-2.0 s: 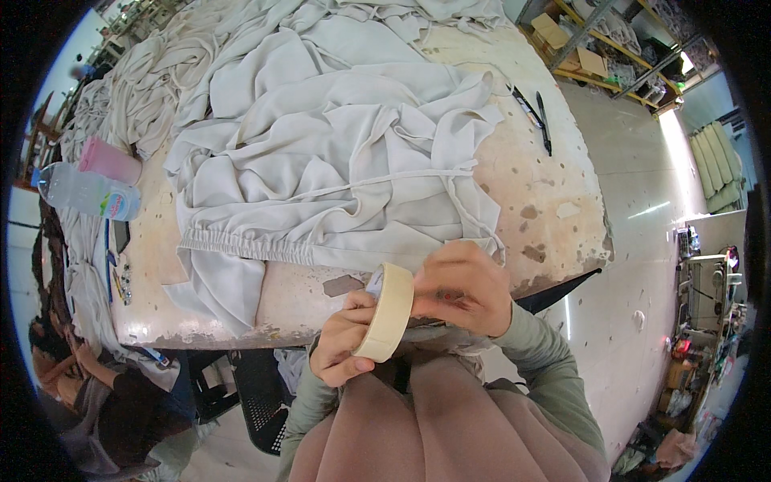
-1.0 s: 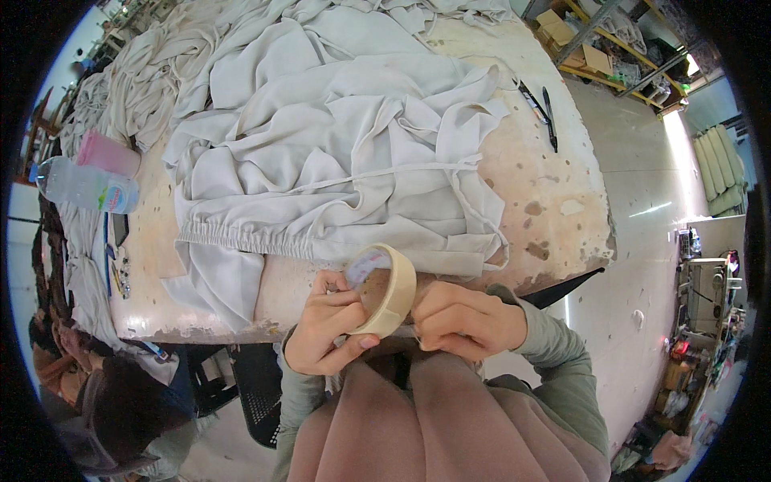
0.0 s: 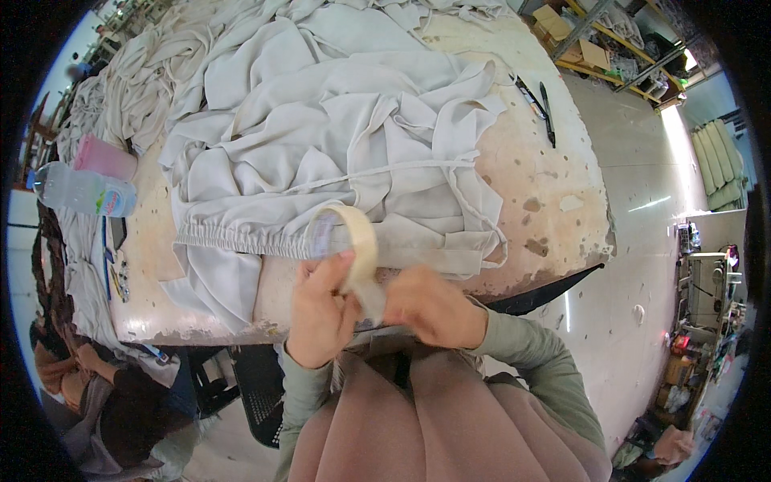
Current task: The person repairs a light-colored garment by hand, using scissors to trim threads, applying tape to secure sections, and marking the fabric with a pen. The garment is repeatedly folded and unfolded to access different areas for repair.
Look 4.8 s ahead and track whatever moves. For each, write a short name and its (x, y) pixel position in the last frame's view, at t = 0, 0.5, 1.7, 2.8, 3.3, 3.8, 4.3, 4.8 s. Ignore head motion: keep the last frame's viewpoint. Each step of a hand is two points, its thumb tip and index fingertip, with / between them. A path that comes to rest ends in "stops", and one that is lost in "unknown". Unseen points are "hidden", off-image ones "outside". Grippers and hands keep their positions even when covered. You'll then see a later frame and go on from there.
roll of masking tape: (341, 247) (400, 310) (393, 244) (197, 315) (160, 297) (174, 226) (246, 263) (262, 279)
light grey garment with elastic waistband: (337, 176) (337, 176) (344, 185) (315, 200) (297, 156) (314, 152) (316, 180) (316, 177)
small piece of masking tape: (372, 301) (462, 340) hidden hidden hidden hidden hidden hidden
left hand: (360, 292)/(359, 264) (426, 350)/(437, 358) (414, 297)/(431, 278) (215, 282)/(189, 265) (175, 258)/(171, 248) (190, 180)/(183, 191) (314, 237)/(311, 213) (337, 263)/(337, 244)
right hand: (394, 306)/(392, 298) (470, 328)/(484, 314) (473, 224)/(506, 181) (567, 268)/(556, 244) (651, 194)/(643, 180) (603, 314)/(589, 312) (384, 274)/(365, 258) (363, 245)/(359, 227)

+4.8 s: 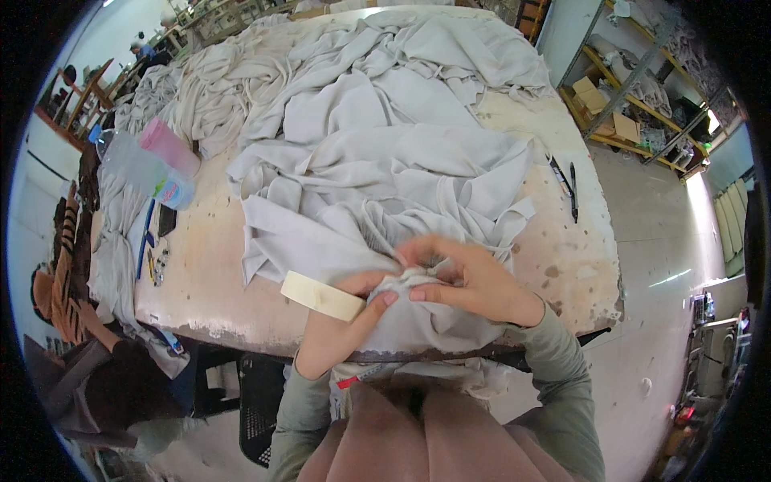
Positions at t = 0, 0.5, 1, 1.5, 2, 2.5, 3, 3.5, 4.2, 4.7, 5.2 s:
roll of masking tape: (322, 296) (150, 312) (142, 253) (140, 265) (142, 287) (146, 312) (152, 303) (380, 215) (372, 220) (377, 223) (376, 225)
light grey garment with elastic waistband: (379, 223) (382, 212) (384, 214) (375, 210) (357, 244) (378, 250) (384, 240) (397, 237) stops
left hand: (390, 296)/(391, 281) (165, 247)/(163, 226) (154, 210)/(148, 205) (154, 227)/(148, 224) (111, 305)/(111, 282) (155, 293)/(154, 274) (180, 263)/(177, 244) (433, 218)/(435, 197) (418, 213)/(418, 197) (432, 224)/(430, 215) (430, 226)/(427, 204)
right hand: (417, 283)/(415, 270) (559, 282)/(547, 294) (582, 210)/(582, 226) (595, 200)/(584, 203) (413, 311)/(416, 279) (535, 188)/(526, 176) (542, 164)/(529, 165) (445, 213)/(440, 215) (433, 230)/(429, 236) (444, 224)/(435, 229) (447, 224)/(444, 216)

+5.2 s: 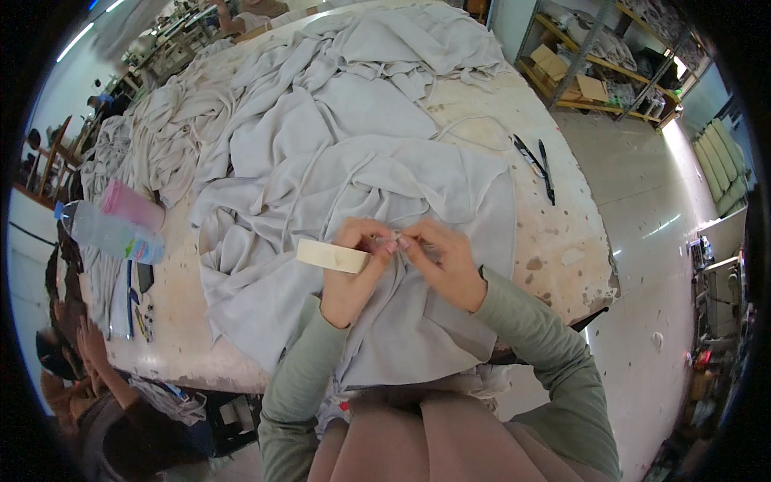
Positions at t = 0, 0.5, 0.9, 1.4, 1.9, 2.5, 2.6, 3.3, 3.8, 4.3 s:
roll of masking tape: (333, 257) (324, 337) (345, 329) (348, 334) (321, 339) (347, 300) (335, 298) (328, 295) (311, 317) (279, 340)
light grey garment with elastic waistband: (359, 259) (354, 265) (354, 265) (354, 265) (354, 265) (345, 268) (343, 268) (345, 260) (339, 269) (327, 277)
small piece of masking tape: hidden hidden hidden (391, 358) (397, 176) (329, 192) (321, 207) (354, 271) (348, 293) hidden
left hand: (390, 246)/(382, 223) (375, 356)/(372, 324) (399, 351)/(387, 332) (379, 362)/(380, 355) (339, 362)/(344, 347) (372, 299)/(365, 286) (357, 296)/(355, 290) (348, 290)/(349, 284) (352, 311)/(303, 301) (321, 331)/(291, 333)
right hand: (409, 239)/(405, 231) (404, 256)/(395, 221) (373, 323)/(366, 315) (403, 373)/(403, 360) (414, 234)/(403, 184) (371, 291)/(349, 201) (364, 284)/(345, 207) (356, 286)/(354, 266) (350, 289)/(347, 277) (395, 235)/(395, 238)

